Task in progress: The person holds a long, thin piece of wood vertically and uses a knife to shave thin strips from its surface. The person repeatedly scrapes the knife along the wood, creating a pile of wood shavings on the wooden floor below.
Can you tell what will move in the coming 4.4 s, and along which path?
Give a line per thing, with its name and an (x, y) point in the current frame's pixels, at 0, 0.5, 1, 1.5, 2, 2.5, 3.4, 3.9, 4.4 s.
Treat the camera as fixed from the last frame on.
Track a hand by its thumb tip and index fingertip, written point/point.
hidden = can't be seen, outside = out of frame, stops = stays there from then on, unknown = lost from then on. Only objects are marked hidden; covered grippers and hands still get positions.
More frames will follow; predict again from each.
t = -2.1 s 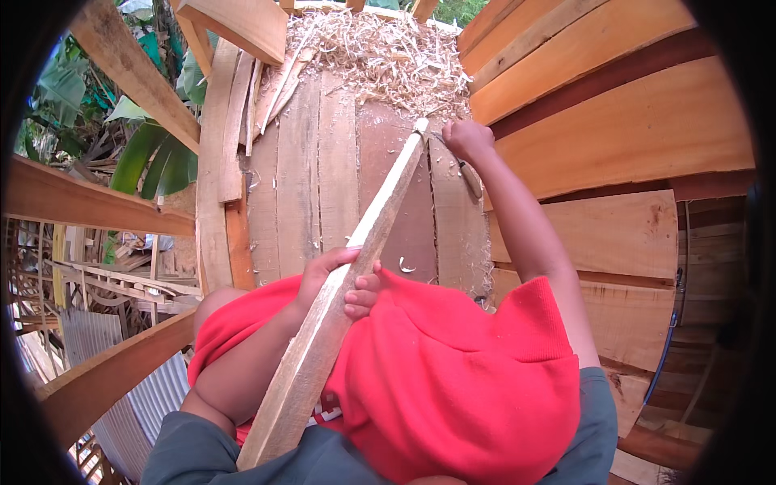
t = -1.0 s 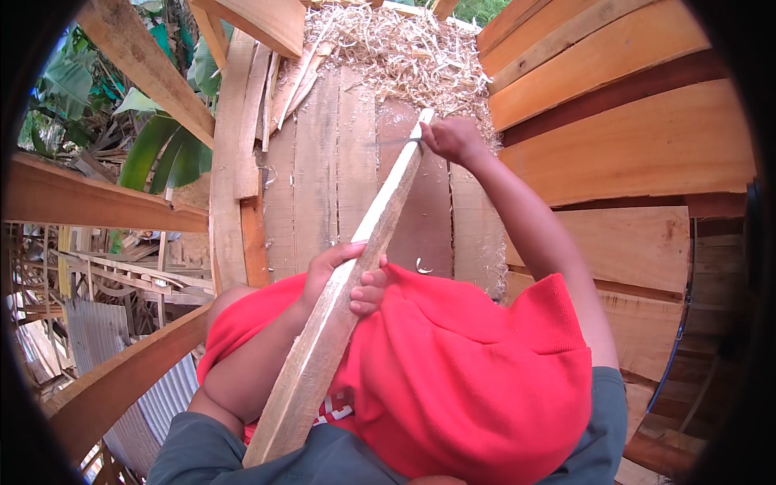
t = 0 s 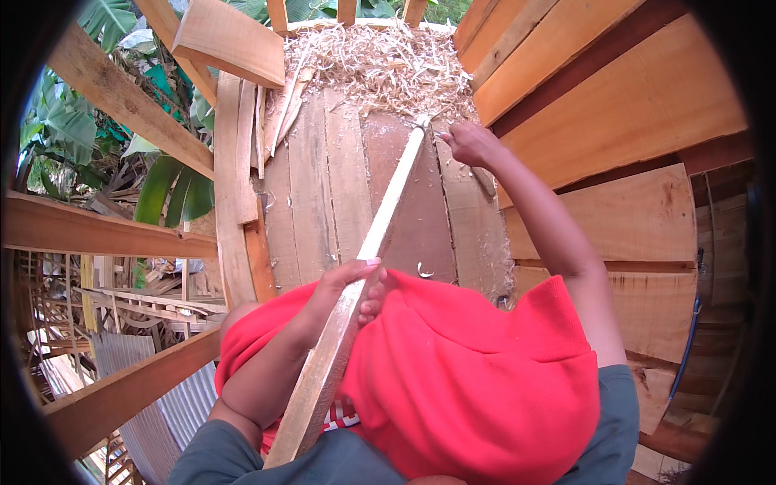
long pale wooden stick: (350, 297) (348, 290) (352, 292) (349, 292) (345, 290) (346, 293) (334, 293) stops
straight-bladed carving knife: (436, 133) (397, 162) (425, 123) (435, 116) (434, 109) (421, 114) (361, 224) (482, 130) (466, 158)
left hand: (373, 262)/(381, 277) (364, 257)/(380, 274) (367, 259)/(385, 275) (363, 258)/(381, 275) (359, 256)/(378, 274) (361, 256)/(381, 274) (349, 252)/(367, 269) stops
right hand: (443, 138)/(452, 140) (415, 161)/(423, 164) (438, 133)/(446, 139) (445, 123)/(456, 125) (442, 114)/(445, 115) (423, 116)/(441, 123) (336, 203)/(381, 167) (482, 135)/(478, 124) (480, 167)/(484, 161)

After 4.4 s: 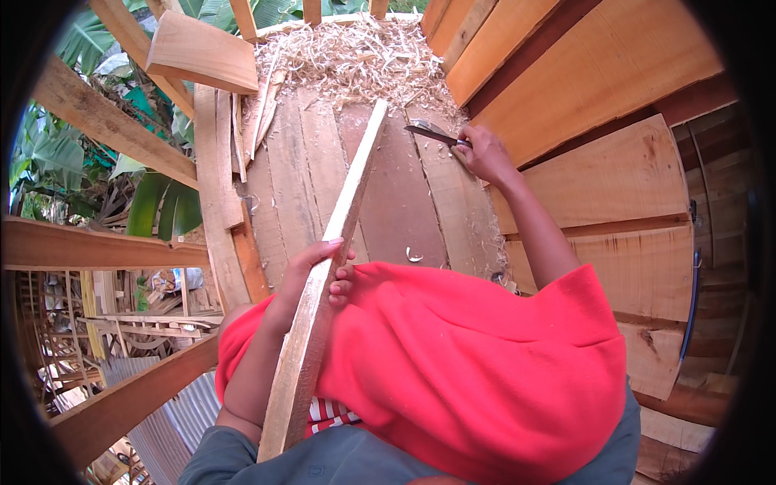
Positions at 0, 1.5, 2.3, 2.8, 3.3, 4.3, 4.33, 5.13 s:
long pale wooden stick: (321, 281) (312, 277) (318, 278) (339, 293) (330, 292) (322, 290) stops
straight-bladed carving knife: (446, 139) (379, 181) (443, 125) (293, 199) (303, 196) (315, 156) (314, 164) (329, 99)
left hand: (334, 240)/(349, 256) (321, 236)/(341, 250) (327, 235)/(345, 250) (353, 242)/(370, 260) (340, 239)/(365, 253) (330, 237)/(355, 250) stops
right hand: (461, 147)/(464, 141) (396, 187)/(393, 182) (463, 131)/(460, 128) (312, 192)/(301, 189) (322, 180)/(311, 178) (340, 148)/(334, 142) (337, 152)/(331, 146) (354, 111)/(344, 110)

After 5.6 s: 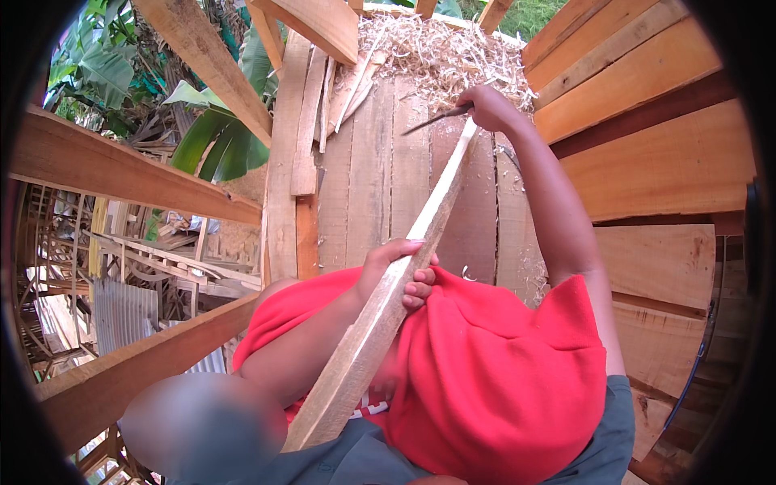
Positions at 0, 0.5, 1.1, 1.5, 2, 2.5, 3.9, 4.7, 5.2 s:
long pale wooden stick: (389, 289) (390, 284) (423, 300) (426, 294) (423, 293) (423, 292) (411, 288) stops
straight-bladed carving knife: (443, 115) (455, 90) (480, 210) (477, 207) (486, 195) (478, 197) (486, 181) (478, 173) (442, 197)
left hand: (414, 241)/(432, 260) (412, 238)/(430, 259) (441, 262)/(463, 282) (432, 260)/(459, 279) (430, 258)/(458, 279) (432, 259)/(458, 281) (427, 252)/(446, 274) (421, 247)/(441, 269) (420, 248)/(439, 270)
right hand: (471, 111)/(460, 109) (476, 108)/(477, 105) (494, 198)/(491, 224) (496, 204)/(495, 228) (506, 192)/(504, 212) (504, 191)/(503, 210) (503, 175)/(501, 194) (482, 188)/(491, 192) (470, 193)/(479, 193)

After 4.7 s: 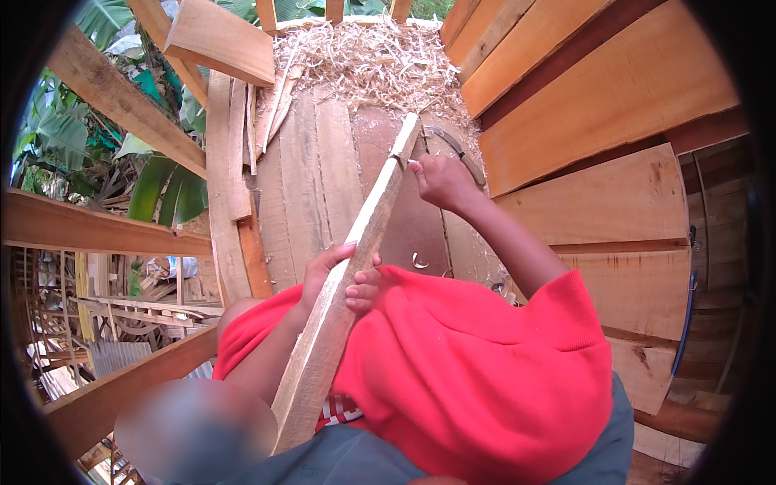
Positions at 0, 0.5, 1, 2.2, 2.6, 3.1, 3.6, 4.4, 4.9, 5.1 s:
long pale wooden stick: (343, 284) (342, 285) (341, 286) (336, 283) (339, 286) (357, 298) (367, 301) stops
straight-bladed carving knife: (404, 159) (372, 191) (395, 158) (426, 143) (430, 145) (420, 174) (410, 158) (399, 144) (395, 150) (403, 148)
left hand: (348, 243)/(373, 260) (348, 244)/(372, 262) (350, 245)/(373, 261) (345, 243)/(371, 259) (351, 243)/(373, 261) (383, 256)/(380, 273) (392, 262)/(388, 269) stops
right hand: (411, 172)/(422, 174) (397, 180)/(408, 178) (410, 169)/(422, 171) (426, 161)/(434, 165) (432, 154)/(441, 160) (438, 182)/(442, 186) (425, 160)/(431, 170) (412, 140)/(429, 148) (411, 145)/(427, 154) (418, 140)/(432, 151)

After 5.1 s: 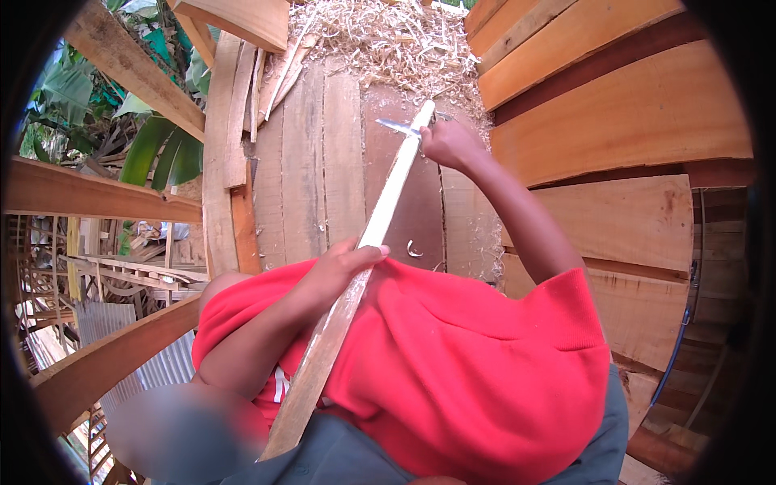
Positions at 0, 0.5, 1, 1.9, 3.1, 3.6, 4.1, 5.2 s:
straight-bladed carving knife: (412, 131) (432, 120) (423, 127) (423, 126) (393, 157) (427, 131) (426, 136) (405, 137)
right hand: (429, 125)/(442, 137) (437, 124)/(450, 138) (430, 130)/(439, 139) (427, 131)/(438, 141) (412, 152)/(422, 159) (431, 138)/(441, 151) (436, 138)/(446, 156) (419, 138)/(428, 153)

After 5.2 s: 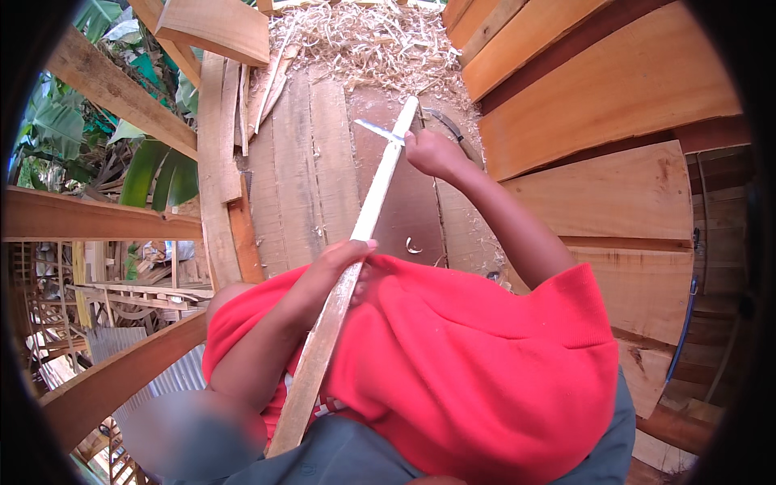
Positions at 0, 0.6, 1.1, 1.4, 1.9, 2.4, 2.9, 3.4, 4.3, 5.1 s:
straight-bladed carving knife: (394, 138) (402, 135) (388, 145) (387, 145) (402, 139) (407, 131) (382, 148) (381, 146) (377, 151) (374, 151)
right hand: (408, 138)/(418, 152) (416, 135)/(423, 149) (407, 144)/(417, 161) (407, 144)/(416, 160) (414, 141)/(423, 153) (410, 137)/(417, 150) (404, 145)/(413, 160) (404, 144)/(413, 159) (390, 163)/(402, 170) (396, 151)/(408, 165)

